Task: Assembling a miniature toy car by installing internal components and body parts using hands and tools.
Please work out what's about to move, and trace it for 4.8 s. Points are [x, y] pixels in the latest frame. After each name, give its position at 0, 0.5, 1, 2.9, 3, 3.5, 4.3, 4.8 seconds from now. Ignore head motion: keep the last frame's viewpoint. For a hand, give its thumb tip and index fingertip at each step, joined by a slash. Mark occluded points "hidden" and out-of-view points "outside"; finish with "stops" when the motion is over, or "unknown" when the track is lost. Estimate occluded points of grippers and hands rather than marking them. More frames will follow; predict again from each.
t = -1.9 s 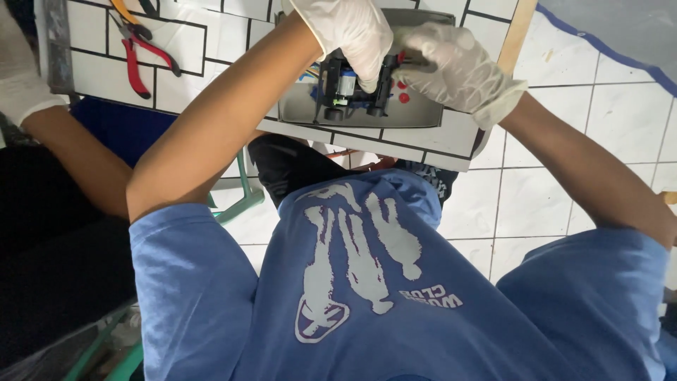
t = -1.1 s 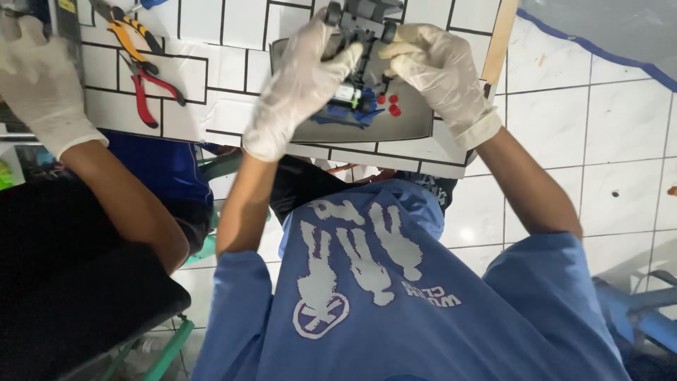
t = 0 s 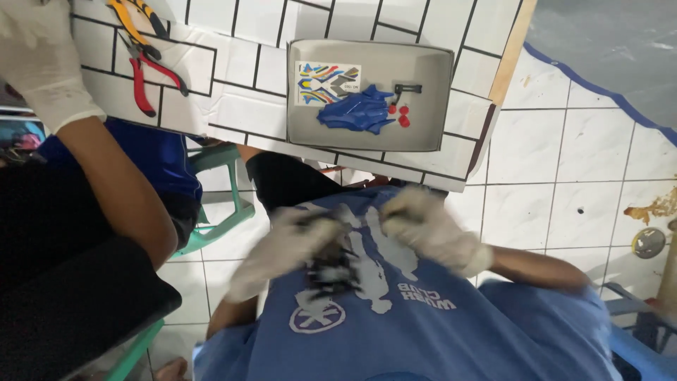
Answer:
black toy car chassis: [330, 259] [350, 116] [372, 98] [363, 93] [363, 93] [361, 95] [348, 173] [353, 104]
small silver motor: hidden [358, 143] [365, 122] hidden hidden hidden hidden [359, 116]
black toy wheel with axle: hidden [442, 77] [439, 87] hidden hidden [418, 145] stops
left hand: [327, 227]/[334, 237] [353, 73]/[354, 80] [400, 54]/[353, 62] [393, 134]/[382, 119] [392, 106]/[389, 94] [363, 119]/[339, 90] [370, 201]/[358, 192] [358, 96]/[353, 96]
right hand: [388, 222]/[392, 212] [429, 85]/[429, 70] [433, 92]/[438, 77] [426, 132]/[424, 121] [425, 123]/[410, 86] [383, 94]/[386, 58] [365, 205]/[376, 200] [407, 114]/[397, 90]

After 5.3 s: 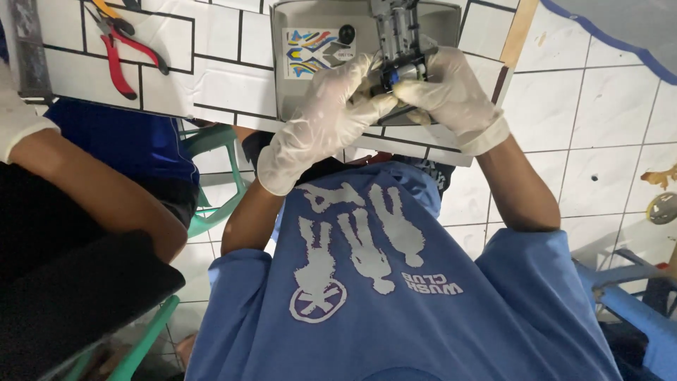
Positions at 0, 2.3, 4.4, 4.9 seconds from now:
black toy car chassis: [400, 44] [366, 37] [337, 49] [354, 105]
small silver motor: hidden hidden [370, 62] [365, 142]
left hand: [391, 99]/[381, 86] [365, 146]/[362, 122] [333, 73]/[322, 93] [347, 100]/[346, 100]
right hand: [398, 83]/[411, 103] [469, 143]/[390, 107] [357, 80]/[377, 44] [364, 69]/[352, 59]

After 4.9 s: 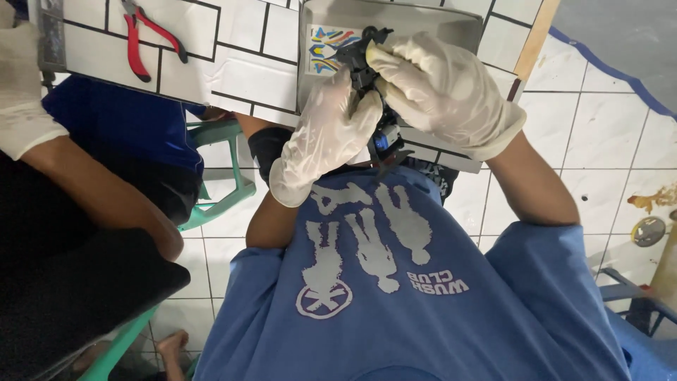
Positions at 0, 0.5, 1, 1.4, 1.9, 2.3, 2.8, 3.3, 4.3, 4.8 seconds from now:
black toy car chassis: [376, 101] [375, 103] [381, 106] [377, 105] [371, 112] [373, 112] [385, 101] [376, 89] [361, 89] [363, 85]
small silver motor: [383, 139] hidden hidden hidden hidden hidden hidden [385, 122] [371, 129] [370, 113]
left hand: [369, 96]/[368, 95] [386, 88]/[373, 89] [386, 95]/[383, 84] [375, 106]/[374, 107] [372, 118]/[371, 110] [374, 128]/[364, 125] [402, 90]/[403, 74] [384, 76]/[387, 68] [364, 92]/[371, 64] [362, 87]/[361, 66]
right hand: [388, 67]/[379, 55] [387, 79]/[383, 71] [390, 85]/[392, 68] [398, 91]/[383, 74] [386, 99]/[385, 89] [391, 97]/[390, 94] [390, 86]/[400, 76] [418, 57]/[409, 45] [376, 71]/[378, 57] [382, 62]/[382, 68]

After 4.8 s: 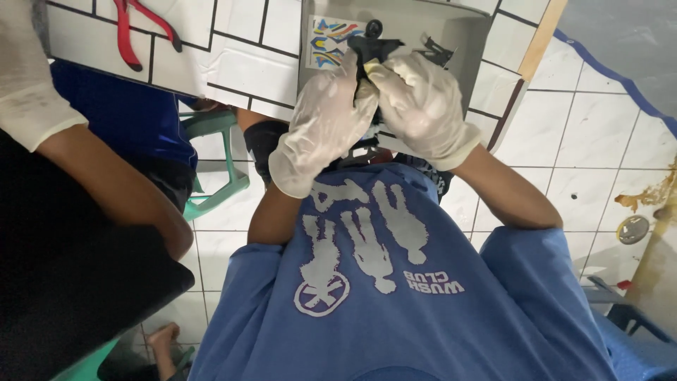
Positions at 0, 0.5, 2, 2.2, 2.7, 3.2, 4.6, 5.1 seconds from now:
black toy car chassis: [367, 85] [360, 63] [335, 41] [345, 46] [351, 48] [368, 51] [360, 37] [368, 53]
small silver motor: [373, 113] [372, 97] hidden hidden hidden hidden hidden hidden
left hand: [365, 86]/[365, 64] [352, 55]/[348, 48] [308, 60]/[300, 65] [326, 68]/[309, 78] [309, 103]/[316, 79] [315, 88]/[313, 68] [337, 72]/[328, 71] [387, 58]/[380, 53]
right hand: [388, 61]/[387, 67] [430, 59]/[433, 44] [410, 59]/[424, 40] [384, 60]/[383, 49] [384, 54]/[382, 64] [406, 83]/[410, 76] [383, 65]/[390, 68] [382, 86]/[388, 85]

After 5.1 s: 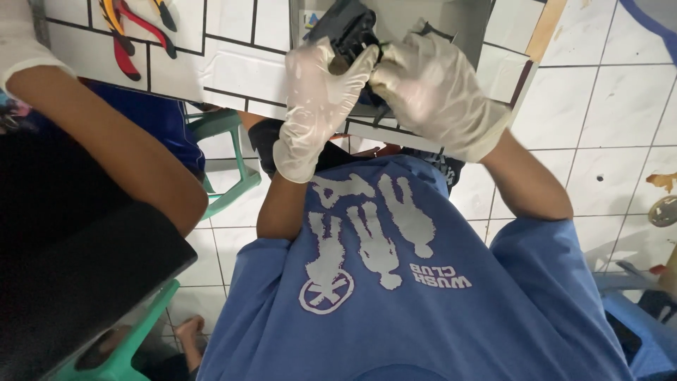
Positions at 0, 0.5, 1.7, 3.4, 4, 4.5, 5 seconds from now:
black toy car chassis: [354, 48] [360, 66] [363, 30] [362, 36] stops
yellow and black pliers: [131, 15] [131, 15] [131, 15] hidden [434, 95] [431, 95] [437, 94]
small silver motor: hidden hidden hidden [274, 79] [373, 70] [374, 74] [376, 92]
small black plastic cover: hidden hidden [422, 46] hidden [443, 33] stops
left hand: [374, 51]/[367, 47] [350, 55]/[351, 53] [365, 62]/[336, 23] [274, 81]/[278, 67] [374, 69]/[384, 62] [377, 84]/[384, 66] [361, 98]/[381, 87]
right hand: [372, 80]/[378, 79] [390, 83]/[391, 85] [421, 53]/[426, 48] unknown

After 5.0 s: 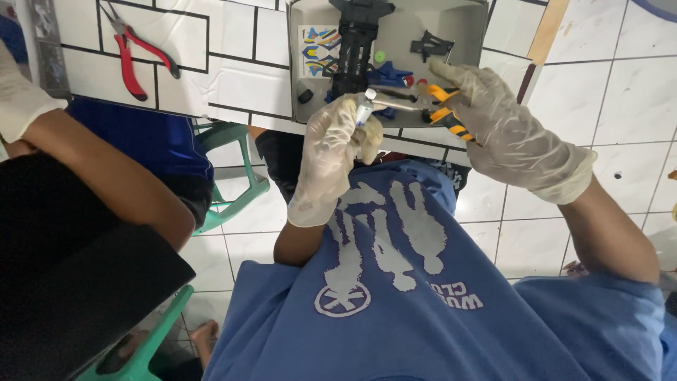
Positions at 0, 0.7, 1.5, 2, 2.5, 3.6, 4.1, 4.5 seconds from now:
yellow and black pliers: [432, 104] [429, 105] [424, 116] [429, 112] [429, 119] [434, 116] [427, 118] [412, 128]
small silver motor: [365, 108] [352, 108] [370, 103] [374, 109] [378, 123] [377, 120] [377, 93] [366, 90]
left hand: [350, 115]/[370, 103] [342, 123]/[372, 109] [364, 111]/[361, 98] [365, 114]/[369, 105] [371, 120]/[385, 129] [364, 117]/[379, 114] [370, 101]/[376, 83] [371, 96]/[376, 80]
right hand: [476, 119]/[444, 83] [446, 103]/[428, 70] [469, 140]/[416, 101] [466, 132]/[441, 90] [476, 135]/[429, 91] [453, 105]/[439, 98] [459, 156]/[446, 114] [428, 153]/[417, 129]

